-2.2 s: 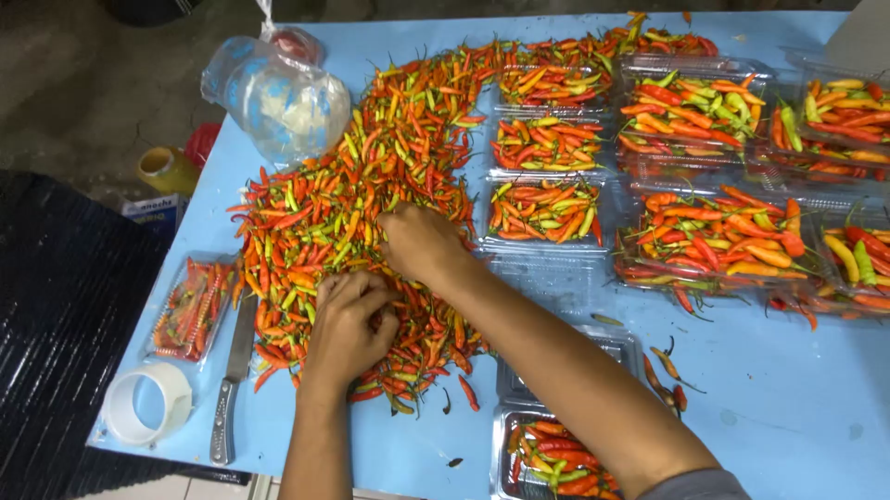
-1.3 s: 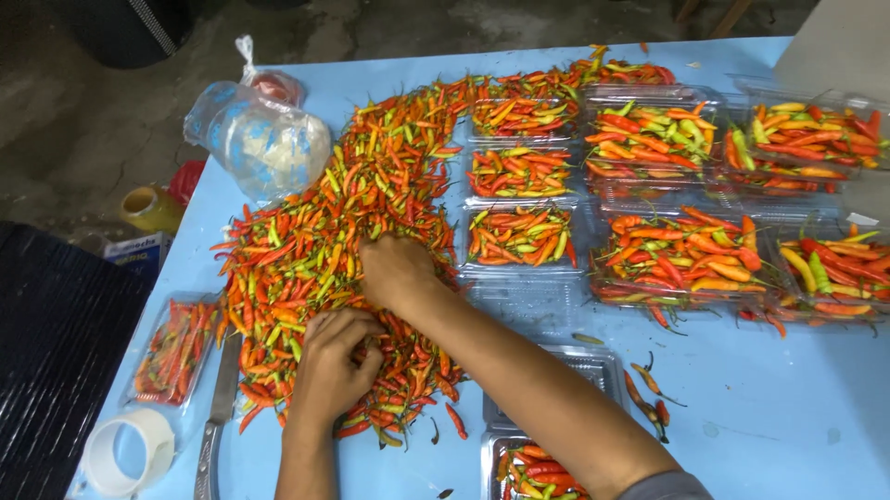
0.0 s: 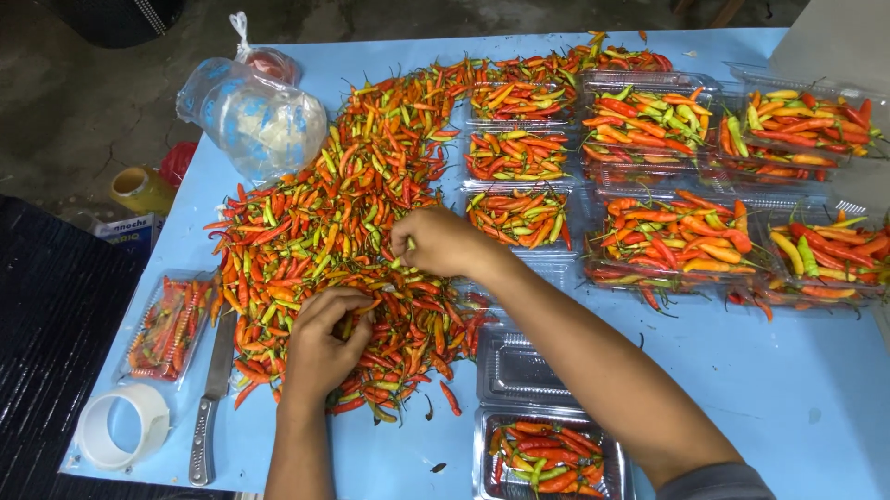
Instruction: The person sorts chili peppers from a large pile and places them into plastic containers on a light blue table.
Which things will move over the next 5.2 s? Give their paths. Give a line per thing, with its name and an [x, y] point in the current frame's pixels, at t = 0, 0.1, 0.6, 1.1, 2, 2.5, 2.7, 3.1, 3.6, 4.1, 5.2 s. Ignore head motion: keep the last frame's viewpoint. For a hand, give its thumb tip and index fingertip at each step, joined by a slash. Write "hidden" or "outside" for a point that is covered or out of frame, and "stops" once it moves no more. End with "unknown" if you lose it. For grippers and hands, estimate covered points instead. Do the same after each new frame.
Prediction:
orange chili pepper: [367, 307] [367, 307] [384, 309] [518, 406] hidden hidden hidden hidden hidden hidden hidden
small light green chili pepper: [398, 260] [401, 260] [511, 350] [524, 357] [549, 369] [547, 371] [548, 371] [549, 378] [550, 381] [546, 374] hidden
curved red chili pepper: hidden hidden [506, 336] [546, 359] stops
left hand: [369, 313]/[372, 303] [367, 311]/[372, 303] [384, 315]/[382, 310] [505, 402]/[502, 390] [534, 379]/[542, 362] [527, 381]/[540, 383] [524, 379]/[539, 382] [532, 382]/[538, 378] [534, 385]/[536, 383] [531, 378]/[532, 368] [537, 384]/[539, 378]
right hand: [406, 259]/[395, 259] [408, 258]/[403, 255] [520, 351]/[516, 345] [555, 393]/[541, 373] [563, 385]/[556, 375] [562, 389]/[552, 372] [559, 388]/[546, 368] [557, 385]/[548, 374] [559, 387]/[547, 380] [560, 387]/[552, 367] [571, 403]/[567, 373]

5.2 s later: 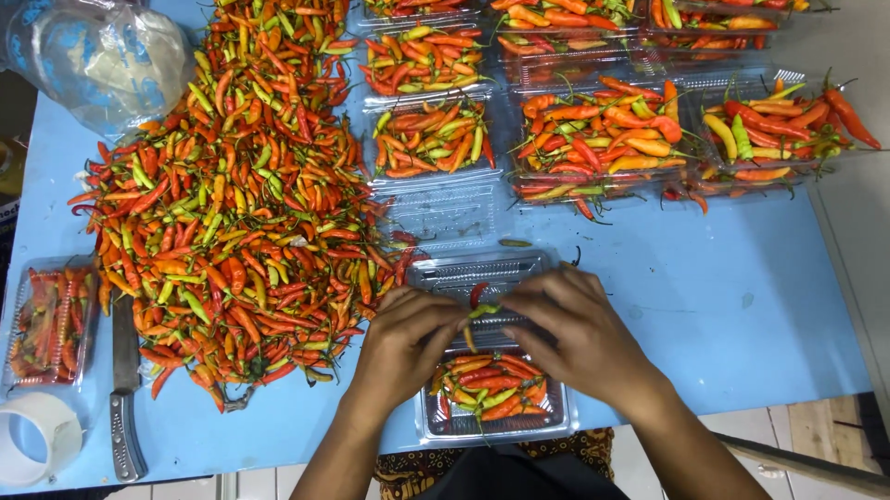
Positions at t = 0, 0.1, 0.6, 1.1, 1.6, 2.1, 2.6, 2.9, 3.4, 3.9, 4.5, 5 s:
curved red chili pepper: [477, 293] [477, 293] [477, 293] [477, 293] [477, 293] [477, 293] [477, 293] [478, 293] [487, 300] [484, 335] [468, 432] hidden
green chili pepper: [484, 311] [484, 313] [481, 312] [491, 372] hidden hidden hidden hidden hidden hidden hidden hidden
slender yellow chili pepper: [469, 337] [467, 335] [475, 344] [446, 325] [461, 323] [470, 396] [473, 413] [473, 413] [473, 413] [473, 413] hidden hidden
left hand: [468, 324]/[470, 317] [467, 323]/[466, 317] [462, 319]/[467, 309] [432, 308]/[426, 301] [443, 331]/[435, 324] [445, 318]/[440, 314] [484, 329]/[484, 316] [474, 320]/[480, 315] [480, 327]/[483, 304] [463, 333]/[462, 324] [433, 402]/[455, 396] [461, 430]/[468, 429]
right hand: [506, 336]/[500, 306] [500, 331]/[493, 298] [498, 318]/[488, 308] [504, 384]/[498, 357] [467, 333]/[466, 294] [473, 408]/[468, 386] [504, 324]/[501, 320] [494, 312]/[491, 301] [499, 297]/[497, 295] [502, 339]/[486, 333] [478, 437]/[478, 430] [479, 429]/[493, 427]

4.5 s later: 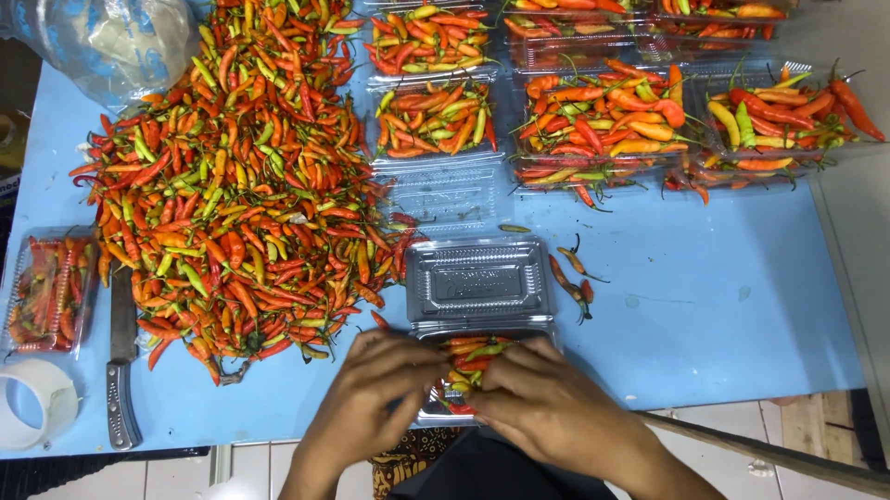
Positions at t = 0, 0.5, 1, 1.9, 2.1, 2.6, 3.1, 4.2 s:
yellow-orange chili pepper: hidden hidden hidden hidden hidden [186, 161] [325, 202] [482, 280]
left hand: [427, 379]/[449, 374] [455, 406]/[461, 406] [371, 342]/[378, 343] [218, 183]/[207, 154] [230, 186]/[210, 153] [196, 177]/[183, 158] [318, 232]/[310, 197] [444, 290]/[461, 275]
right hand: [471, 415]/[471, 408] [473, 407]/[486, 406] [496, 401]/[496, 389] [554, 350]/[555, 327] [554, 349]/[554, 328] [555, 348]/[553, 329] [550, 345]/[549, 327] [500, 282]/[490, 284]

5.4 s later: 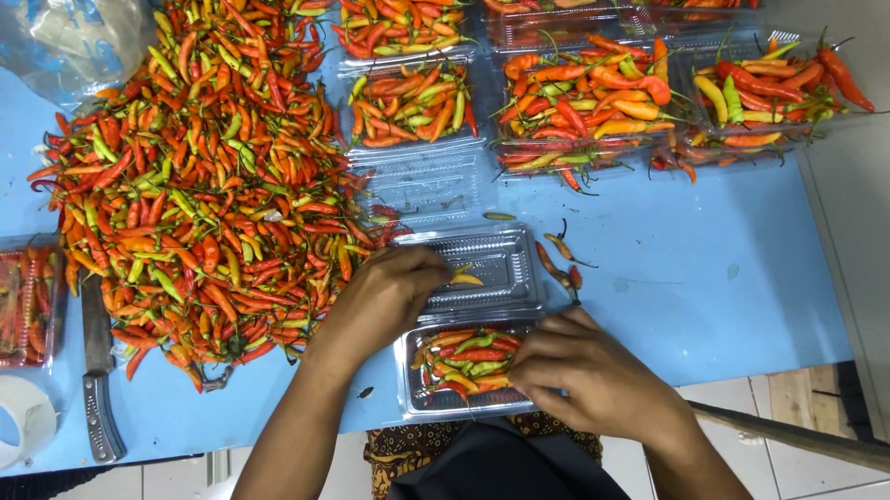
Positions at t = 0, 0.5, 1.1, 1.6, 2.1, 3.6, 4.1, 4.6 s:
curved yellow chili pepper: [466, 279] [475, 284] [470, 305] [459, 312] [527, 338] hidden hidden hidden
yellow-green chili pepper: [460, 269] [464, 274] [460, 288] [467, 295] [476, 366] hidden hidden hidden
left hand: [435, 283]/[455, 276] [444, 286]/[456, 287] [444, 293]/[453, 288] [448, 298]/[457, 288] [453, 371]/[465, 366] [372, 312]/[358, 309] [294, 188]/[302, 172] [253, 158]/[257, 123]
right hand: [515, 386]/[517, 390] [477, 292]/[470, 280] [482, 302]/[466, 293] [471, 323]/[448, 326] [522, 355]/[527, 332] [509, 377]/[505, 355] [511, 374]/[498, 353] [519, 364]/[510, 342]

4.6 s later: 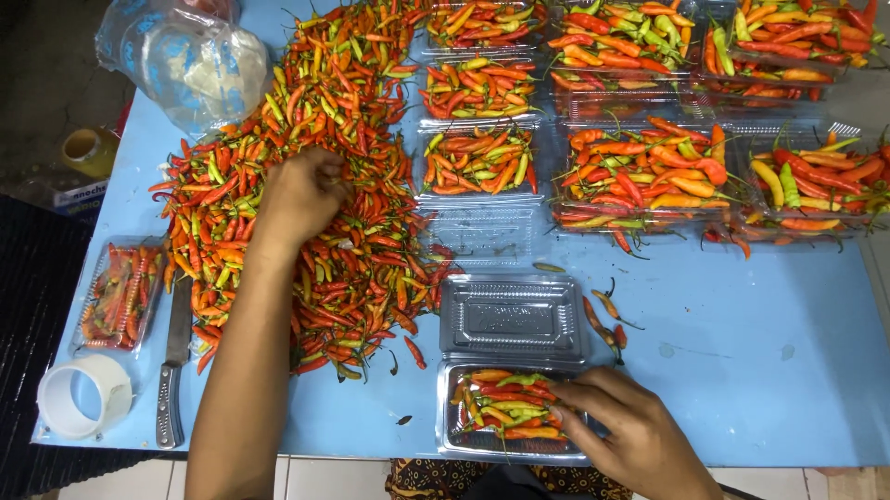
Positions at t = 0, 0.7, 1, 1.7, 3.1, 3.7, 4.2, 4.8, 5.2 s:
red-orange chili pepper: hidden hidden hidden hidden [507, 331] [503, 330] [509, 329] [510, 338] [486, 384]
left hand: [337, 192]/[345, 163] [399, 205]/[365, 166] [393, 203]/[363, 169] [371, 189]/[363, 172] [506, 342]/[530, 317] [486, 335]/[502, 324] [494, 329]/[504, 321] [493, 334]/[497, 326] [493, 331]/[479, 331]
right hand: [558, 412]/[552, 389] [554, 399]/[546, 377] [545, 386]/[536, 366] [554, 368]/[545, 355] [544, 329]/[536, 326] [518, 342]/[515, 333] [519, 337]/[507, 320] [525, 345]/[517, 336] [489, 412]/[494, 397]

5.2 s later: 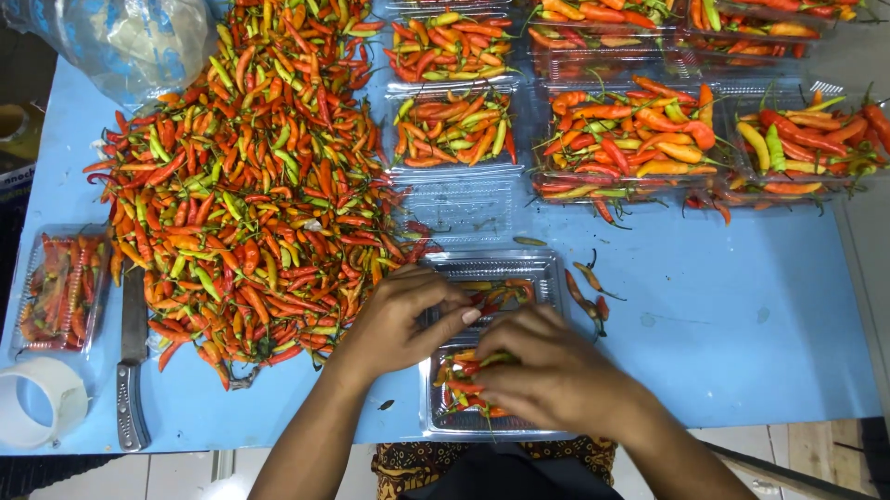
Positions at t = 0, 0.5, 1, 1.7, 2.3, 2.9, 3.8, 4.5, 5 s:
pale yellow chili pepper: [480, 286] [480, 286] [481, 287] [480, 292] [476, 287] [462, 400] hidden hidden hidden
short red chili pepper: hidden hidden hidden [502, 304] [521, 295] [543, 379] hidden hidden hidden
dark red chili pepper: hidden [472, 304] [472, 304] [472, 304] [472, 304] [472, 304] [472, 304] [458, 306] [449, 307]
left hand: [476, 313]/[461, 313] [469, 300]/[476, 290] [457, 294]/[470, 297] [458, 292]/[468, 296] [454, 293]/[460, 278] [440, 404]/[447, 396] [457, 416]/[455, 391] [469, 302]/[474, 296] [456, 310]/[453, 303]
right hand: [475, 396]/[479, 381] [484, 386]/[479, 385] [501, 319]/[487, 322] [515, 305]/[501, 301] [538, 288]/[513, 287] [542, 378]/[533, 374] [481, 434]/[472, 427] [511, 304]/[500, 299] [501, 305]/[498, 302]

